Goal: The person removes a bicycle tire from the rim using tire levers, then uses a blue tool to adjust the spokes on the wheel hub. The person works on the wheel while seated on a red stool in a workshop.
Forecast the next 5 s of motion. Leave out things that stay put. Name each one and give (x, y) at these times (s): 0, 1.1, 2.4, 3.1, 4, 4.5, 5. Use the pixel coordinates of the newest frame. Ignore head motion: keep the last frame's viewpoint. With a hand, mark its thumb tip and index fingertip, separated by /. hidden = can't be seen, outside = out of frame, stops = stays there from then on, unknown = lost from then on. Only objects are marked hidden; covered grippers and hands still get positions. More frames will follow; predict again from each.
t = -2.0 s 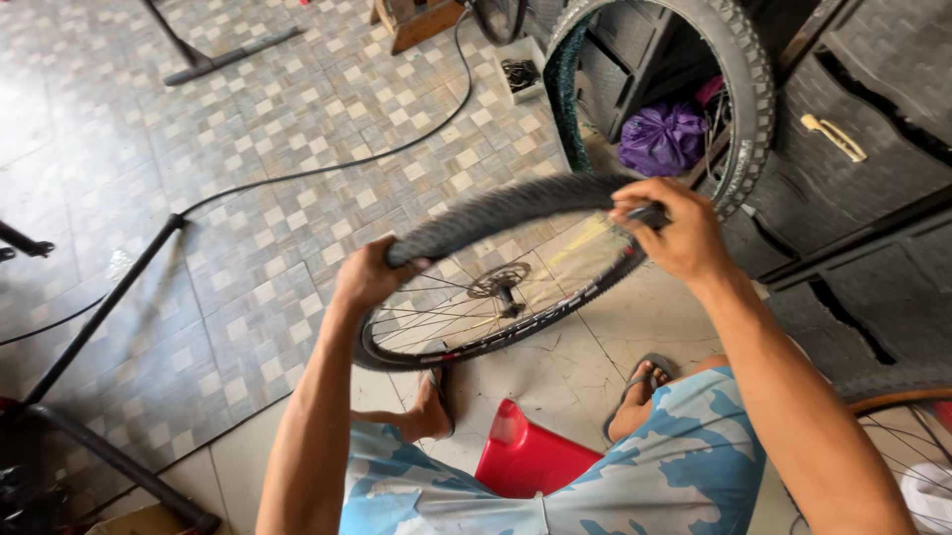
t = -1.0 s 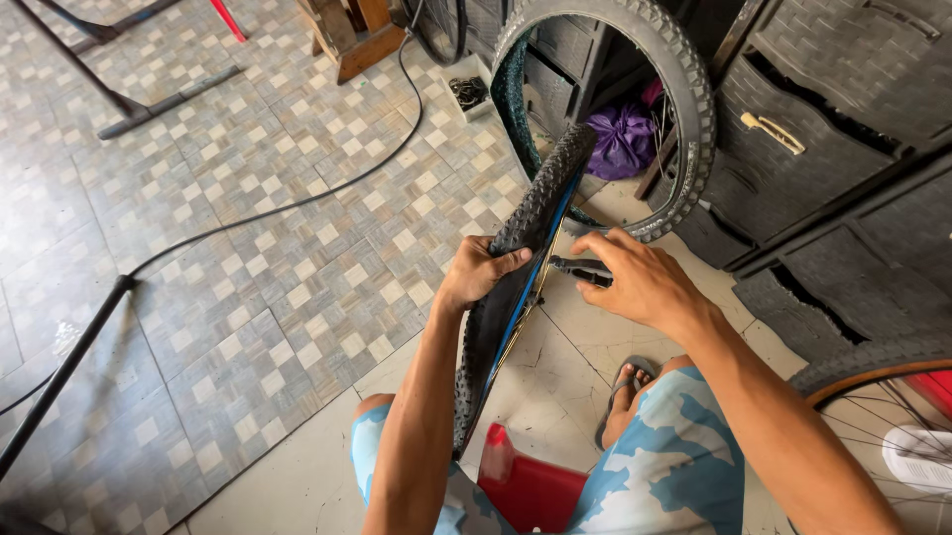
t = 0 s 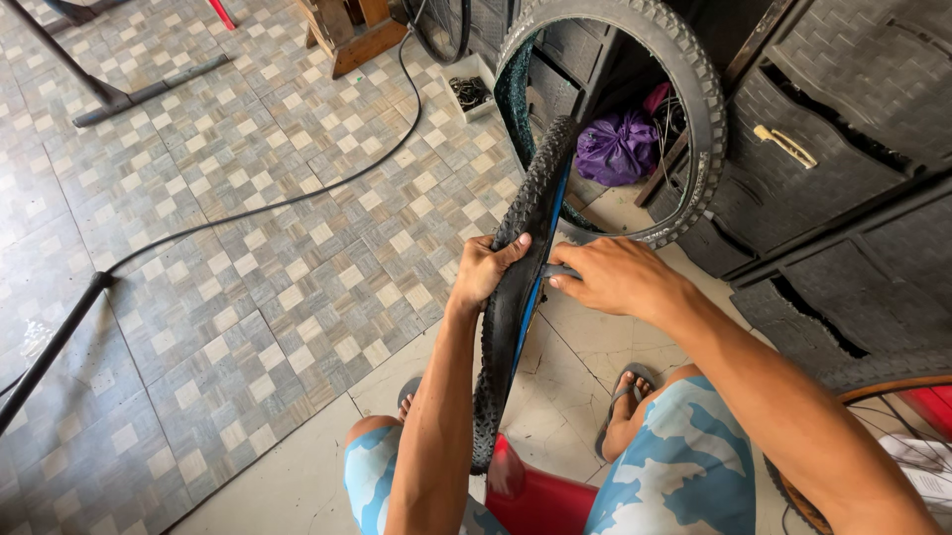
spoked bicycle wheel with blue rim tape: (533, 297) (538, 299) (512, 241) (484, 270) (488, 230) (504, 221) (576, 152)
black knobby bicycle tire: (513, 275) (510, 271) (477, 222) (372, 224) (408, 198) (468, 211) (545, 130)
small dark tire lever: (562, 272) (537, 252) hidden hidden hidden hidden (588, 119)
left hand: (527, 238)/(525, 254) (538, 215)/(511, 225) (501, 245)/(485, 245) (442, 168)/(411, 171) (481, 85)/(459, 99) (510, 103)/(477, 112) (578, 107)/(521, 106)
right hand: (552, 280)/(560, 267) (543, 258)/(542, 241) (487, 148)/(492, 163) (534, 314)/(544, 332) (522, 300)/(525, 301) (526, 385)/(523, 385) (609, 99)/(594, 98)

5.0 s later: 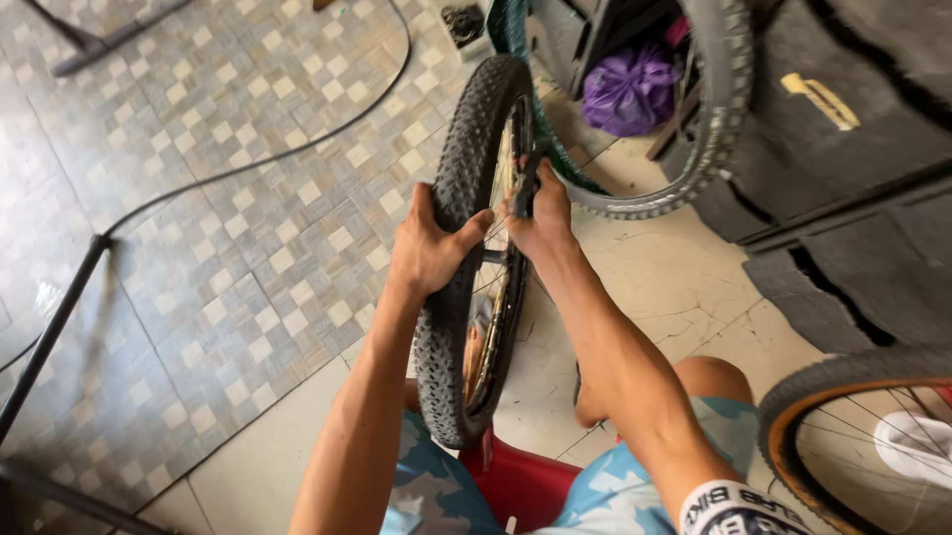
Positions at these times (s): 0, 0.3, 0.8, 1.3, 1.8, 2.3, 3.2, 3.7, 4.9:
spoked bicycle wheel with blue rim tape: (494, 256) (480, 299) (487, 314) (504, 378) (509, 437) (498, 423) (524, 387) (533, 414) (530, 406)
black knobby bicycle tire: (458, 238) (432, 291) (474, 322) (506, 325) (496, 369) (481, 351) (521, 302) (533, 330) (511, 309)
small dark tire lever: (525, 189) (765, 142) hidden hidden hidden hidden hidden hidden hidden
left hand: (485, 216)/(434, 210) (461, 238)/(408, 238) (435, 204)/(380, 223) (457, 228)/(410, 265) (500, 377)/(451, 355) (547, 403)/(511, 377) (585, 373)/(582, 367) (588, 383)/(585, 363) (588, 356)/(578, 328)
right hand: (545, 165)/(528, 167) (766, 162)/(748, 157) outside (513, 430)/(565, 349) (540, 410)/(556, 340) (496, 417)/(535, 357) (600, 290)/(609, 300) (563, 407)/(629, 323) (519, 356)/(560, 315)

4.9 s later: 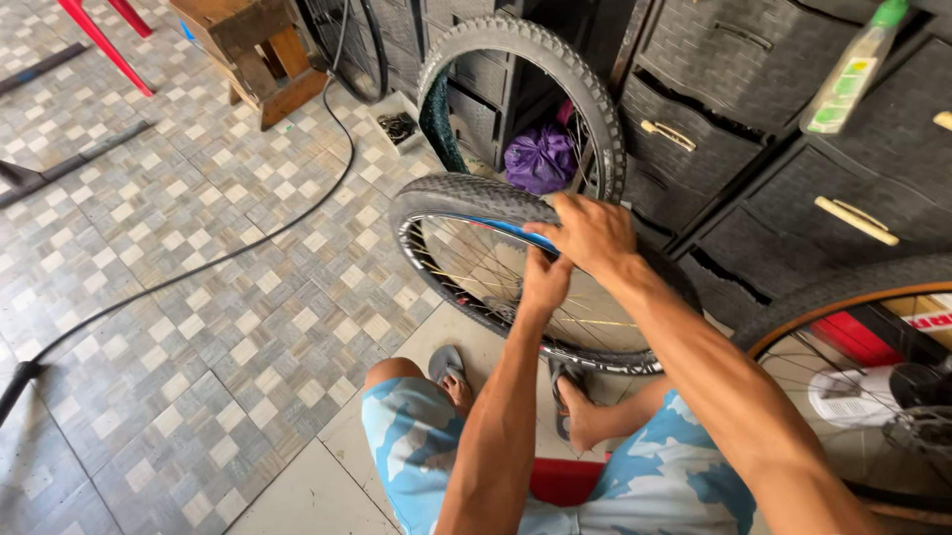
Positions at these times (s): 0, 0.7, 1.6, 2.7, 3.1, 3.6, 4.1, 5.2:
spoked bicycle wheel with blue rim tape: (533, 290) (512, 278) (521, 289) (499, 286) (498, 292) (517, 293) (529, 312) (561, 295)
black knobby bicycle tire: (513, 208) (498, 212) (522, 236) (470, 214) (467, 221) (512, 226) (530, 259) (569, 244)
left hand: (574, 246)/(563, 230) (559, 258)/(549, 245) (556, 262)/(551, 283) (547, 263)/(543, 257) (542, 276)/(535, 259) (542, 269)/(513, 273) (532, 285)/(488, 222) (565, 260)/(528, 237)
right hand: (528, 232)/(556, 202) (520, 212)/(548, 211) (585, 266)/(619, 266) (464, 220)/(503, 210) (465, 223)/(495, 217) (576, 255)/(609, 244) (564, 304)/(589, 261) (592, 258)/(614, 228)

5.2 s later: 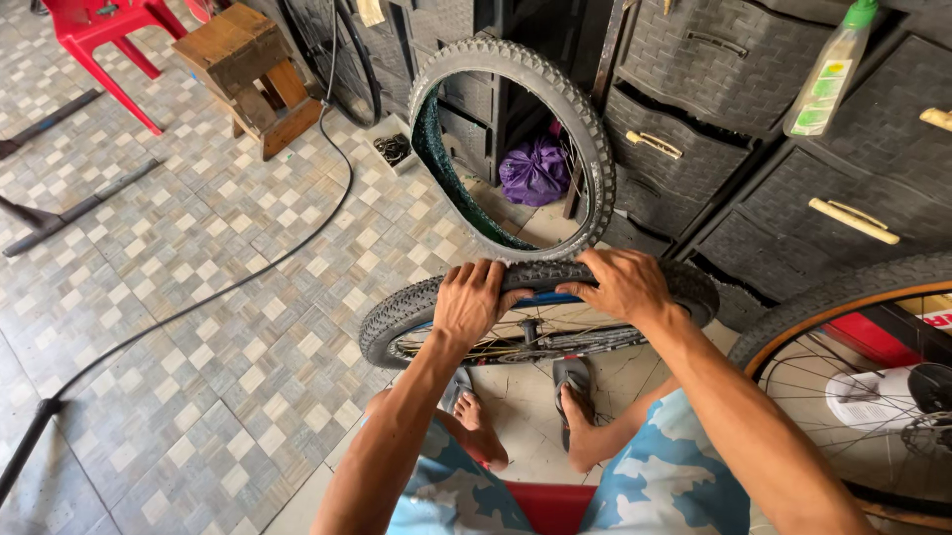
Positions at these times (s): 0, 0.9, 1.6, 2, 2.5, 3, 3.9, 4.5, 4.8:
spoked bicycle wheel with blue rim tape: (531, 327) (533, 334) (546, 351) (537, 359) (527, 355) (520, 352) (534, 358) (515, 325) (523, 316)
black knobby bicycle tire: (535, 276) (542, 302) (560, 320) (544, 330) (529, 324) (528, 328) (534, 326) (526, 286) (539, 274)
left hand: (531, 293)/(496, 272) (542, 292)/(511, 300) (558, 360)/(540, 306) (534, 363)/(515, 320) (527, 354)/(513, 290) (525, 355)/(515, 296) (527, 355)/(518, 326) (529, 313)/(511, 284) (542, 290)/(516, 264)
right hand: (558, 290)/(580, 258) (546, 277)/(577, 291) (576, 346)/(599, 313) (618, 321)/(610, 315) (519, 292)/(518, 303) (516, 293)/(519, 308) (506, 291)/(531, 310) (562, 306)/(569, 258) (561, 287)/(577, 256)

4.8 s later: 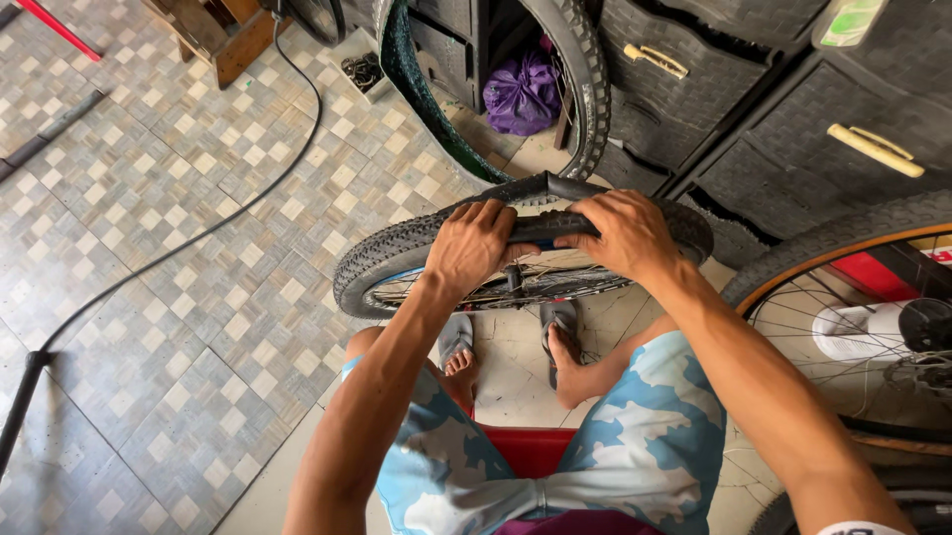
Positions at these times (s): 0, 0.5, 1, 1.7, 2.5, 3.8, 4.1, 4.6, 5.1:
spoked bicycle wheel with blue rim tape: (516, 276) (515, 279) (512, 280) (531, 299) (537, 306) (537, 309) (523, 299) (540, 300) (564, 297)
black knobby bicycle tire: (533, 229) (533, 214) (527, 211) (556, 242) (558, 273) (564, 259) (525, 231) (526, 89) (529, 78)
left hand: (537, 248)/(506, 218) (531, 230)/(492, 212) (526, 224)/(486, 229) (561, 249)/(531, 260) (550, 269)/(535, 268) (561, 267)/(535, 253) (595, 287)/(590, 268) (530, 303)/(527, 276) (585, 281)/(578, 246)
right hand: (558, 243)/(575, 206) (545, 229)/(570, 210) (536, 226)/(561, 212) (563, 254)/(587, 249) (568, 274)/(588, 270) (585, 269)/(608, 244) (590, 246)/(609, 190) (585, 110)/(614, 65) (600, 131)/(650, 50)

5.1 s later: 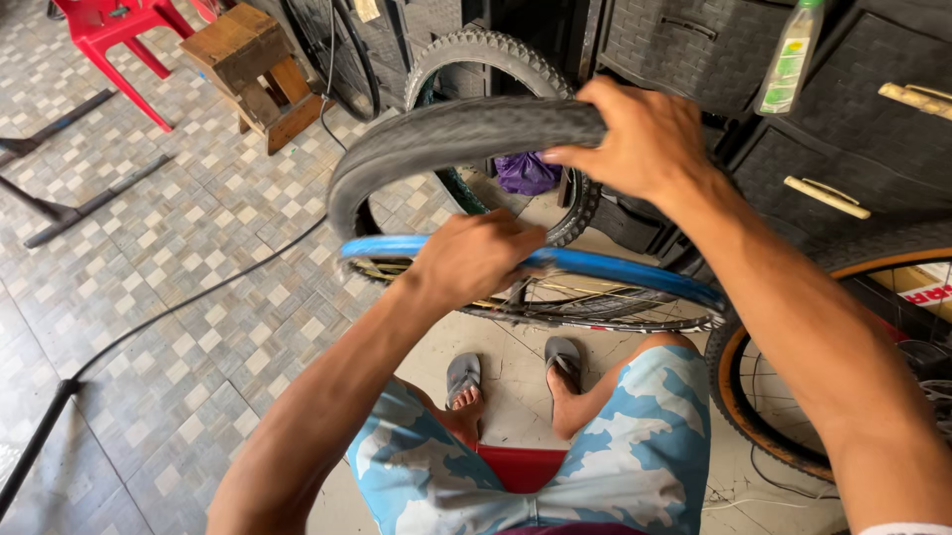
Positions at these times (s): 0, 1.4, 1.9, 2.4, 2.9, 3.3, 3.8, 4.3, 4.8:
spoked bicycle wheel with blue rim tape: (524, 285) (510, 306) (516, 279) (508, 277) (447, 247) (527, 190) (576, 176) (551, 245) (554, 259)
black knobby bicycle tire: (498, 126) (499, 226) (492, 210) (505, 230) (417, 162) (275, 189) outside (618, 87) (613, 198)
left hand: (539, 272)/(534, 245) (513, 262)/(493, 226) (399, 322)/(360, 288) (413, 291)/(396, 266) (414, 321)/(412, 352) (360, 263)/(376, 251) (289, 135)/(278, 93) (508, 137)/(512, 78) (561, 222)/(566, 189)
right hand: (548, 162)/(583, 110) (512, 263)/(511, 207) (603, 240)/(578, 204) (583, 251)/(568, 202) (490, 199)/(489, 153) (606, 196)/(635, 166) (711, 234)/(711, 246) (562, 311)/(558, 311) (579, 263)/(575, 249)

